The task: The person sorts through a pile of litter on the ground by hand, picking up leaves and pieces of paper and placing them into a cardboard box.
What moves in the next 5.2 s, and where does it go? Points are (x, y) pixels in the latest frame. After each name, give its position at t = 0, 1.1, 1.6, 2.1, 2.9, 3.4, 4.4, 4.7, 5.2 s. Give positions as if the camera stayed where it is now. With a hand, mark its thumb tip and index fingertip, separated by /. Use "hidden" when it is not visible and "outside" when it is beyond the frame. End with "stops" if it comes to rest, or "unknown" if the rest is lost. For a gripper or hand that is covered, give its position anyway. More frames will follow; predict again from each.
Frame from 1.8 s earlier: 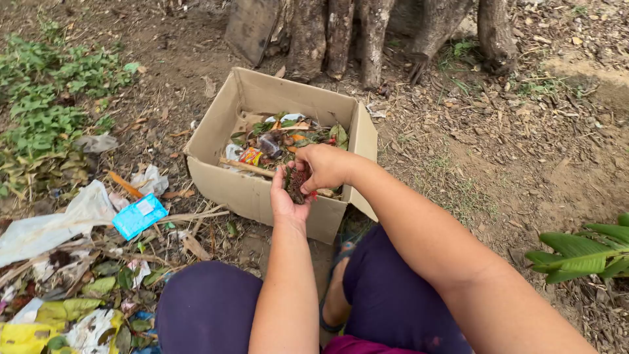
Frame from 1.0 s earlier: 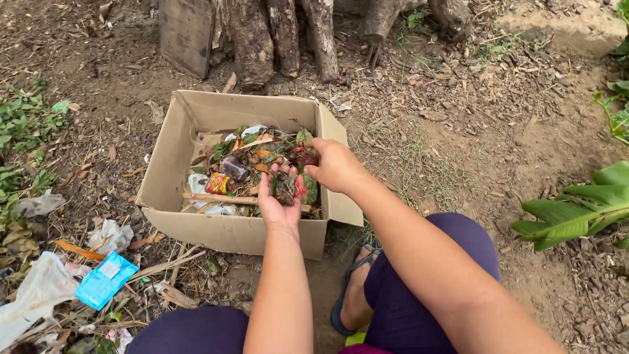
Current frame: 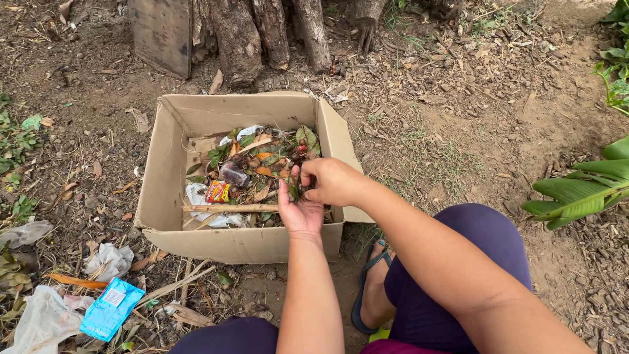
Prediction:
handful of leaves and fruit peels: (296, 190) (309, 192) (307, 183) (307, 182) (309, 189) (308, 192) (312, 186) (315, 189) hidden
left hand: (280, 183)/(296, 169) (282, 172)/(310, 170) (288, 176)/(301, 167) (294, 175)/(303, 161) (290, 179)/(301, 164) (291, 175)/(302, 160) (293, 176)/(304, 164) (282, 178)/(302, 162) (274, 181)/(292, 161)
right hand: (310, 199)/(309, 185) (307, 181)/(309, 167) (317, 181)/(317, 171) (316, 188)/(311, 167) (318, 180)/(313, 169) (309, 176)/(310, 167) (312, 169)/(314, 168) (320, 169)/(323, 164) (316, 194)/(323, 185)

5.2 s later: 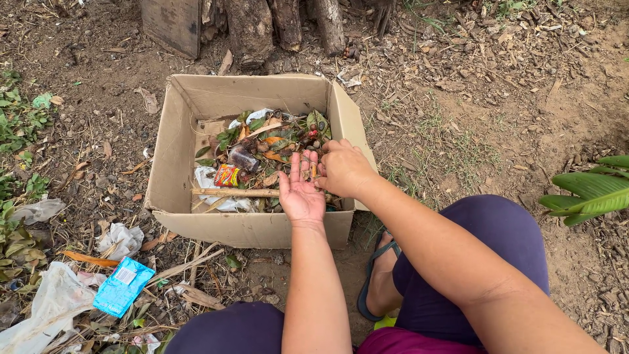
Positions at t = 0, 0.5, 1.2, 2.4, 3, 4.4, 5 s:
left hand: (278, 171)/(297, 151) (280, 174)/(300, 157) (279, 173)/(302, 155) (285, 168)/(310, 152) (270, 169)/(295, 153) (313, 145)/(309, 129) (255, 160)/(286, 133)
right hand: (320, 185)/(328, 177) (325, 162)/(331, 161) (322, 155)/(322, 145) (320, 158)/(320, 154) (298, 175)/(288, 147) (325, 142)/(307, 150) (312, 155)/(314, 133)

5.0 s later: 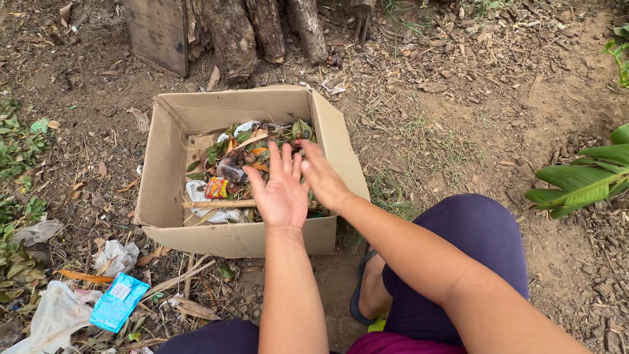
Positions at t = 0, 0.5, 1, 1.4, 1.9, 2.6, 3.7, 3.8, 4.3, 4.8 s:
left hand: (243, 170)/(275, 141) (282, 188)/(268, 181) (269, 200)/(275, 186) (315, 225)/(278, 215) (325, 255)/(315, 253) (320, 320)/(304, 320) outside outside outside outside
right hand: (301, 162)/(303, 140) (325, 156)/(295, 150) (319, 197)/(321, 163) (337, 235)/(320, 197) (340, 240)/(341, 231) (325, 302)/(319, 289) outside unknown

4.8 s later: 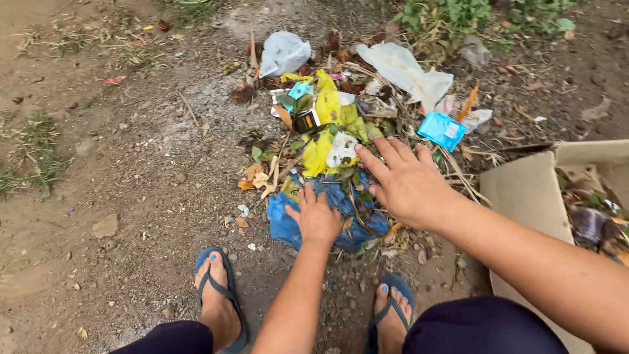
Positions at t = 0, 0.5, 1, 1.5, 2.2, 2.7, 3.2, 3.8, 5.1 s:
crumpled tan paper scrap: (271, 177) (284, 172) (296, 166) (304, 175) (273, 181) (271, 186) (265, 190) (257, 195) (271, 175)
flat piece of wood: hidden hidden hidden (298, 138) (297, 151) (299, 133) (281, 168) (257, 176) (262, 155)
left hand: (335, 214)/(322, 198) (294, 187)/(281, 179) (289, 163)/(288, 155) (289, 162)/(296, 160) (263, 173)/(269, 173) (273, 171)/(269, 165) (280, 175)/(282, 168) (250, 163)/(260, 165) (260, 158)/(271, 161)
right hand: (373, 192)/(359, 148) (323, 184)/(308, 153) (309, 175)/(296, 143) (313, 156)/(311, 153) (311, 160)/(303, 153) (298, 174)/(290, 167) (292, 183)/(278, 176) (293, 158)/(286, 155) (267, 165)/(266, 161)

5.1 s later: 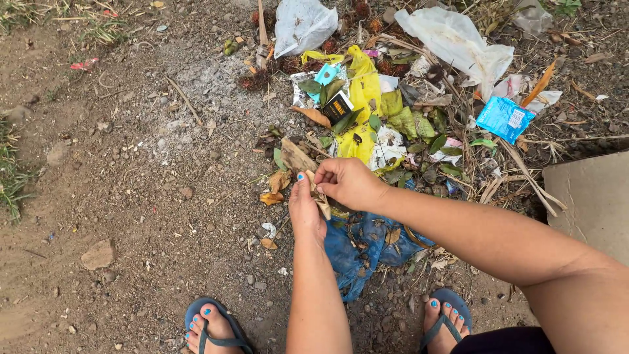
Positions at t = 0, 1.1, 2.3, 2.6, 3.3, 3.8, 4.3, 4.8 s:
crumpled tan paper scrap: (318, 197) (297, 189) (300, 189) (294, 187) (299, 204) stops
flat piece of wood: (306, 171) (296, 175) (299, 175) (288, 162) (293, 178) stops
small green leaf with seeds: hidden hidden (324, 151) (307, 179) (291, 185) stops
left hand: (301, 175)/(312, 174) (287, 180)/(287, 176) (288, 180)/(289, 175) (288, 181)/(291, 174) (271, 183)/(287, 173) stops
right hand: (317, 188)/(316, 184) (323, 166)/(324, 145) (327, 164)/(321, 147) (310, 193)/(300, 174) (317, 153)/(315, 150) (345, 153)/(336, 147) (335, 163)/(327, 154) (325, 145)/(323, 137)

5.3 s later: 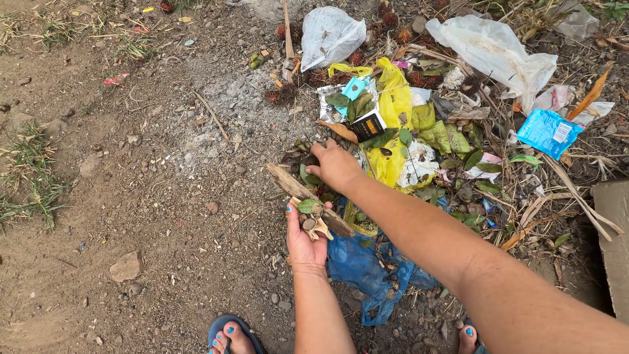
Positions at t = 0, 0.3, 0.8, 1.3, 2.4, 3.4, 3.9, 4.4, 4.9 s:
crumpled tan paper scrap: (317, 227) (318, 228) (315, 229) (317, 228) (318, 229) (307, 229) (287, 235) (297, 231) (296, 231)
flat piece of wood: (310, 200) (311, 200) (307, 200) (308, 200) (288, 179) (279, 183) (272, 205) (283, 200) (282, 201)
small green leaf with seeds: (309, 207) (309, 207) (306, 208) (307, 207) hidden (293, 195) (266, 207) (277, 201) (276, 201)
dark fruit peel and debris clump: (311, 160) (311, 164) (334, 163) (327, 166) (303, 217) (293, 214) (267, 226) (276, 221) (276, 221)
left hand: (289, 206)/(304, 194) (289, 206)/(303, 194) (286, 208)/(302, 196) (286, 208)/(303, 196) (287, 207)/(300, 195) (281, 211)/(294, 197) (253, 223)/(264, 203) (260, 217)/(274, 197) (260, 217)/(272, 197)
right hand: (307, 172)/(315, 153) (311, 172)/(315, 157) (330, 173)/(334, 159) (323, 175)/(329, 158) (316, 226)/(298, 207) (318, 224)/(306, 211) (332, 191)/(325, 183) (321, 212)/(301, 197) (339, 177)/(338, 168)

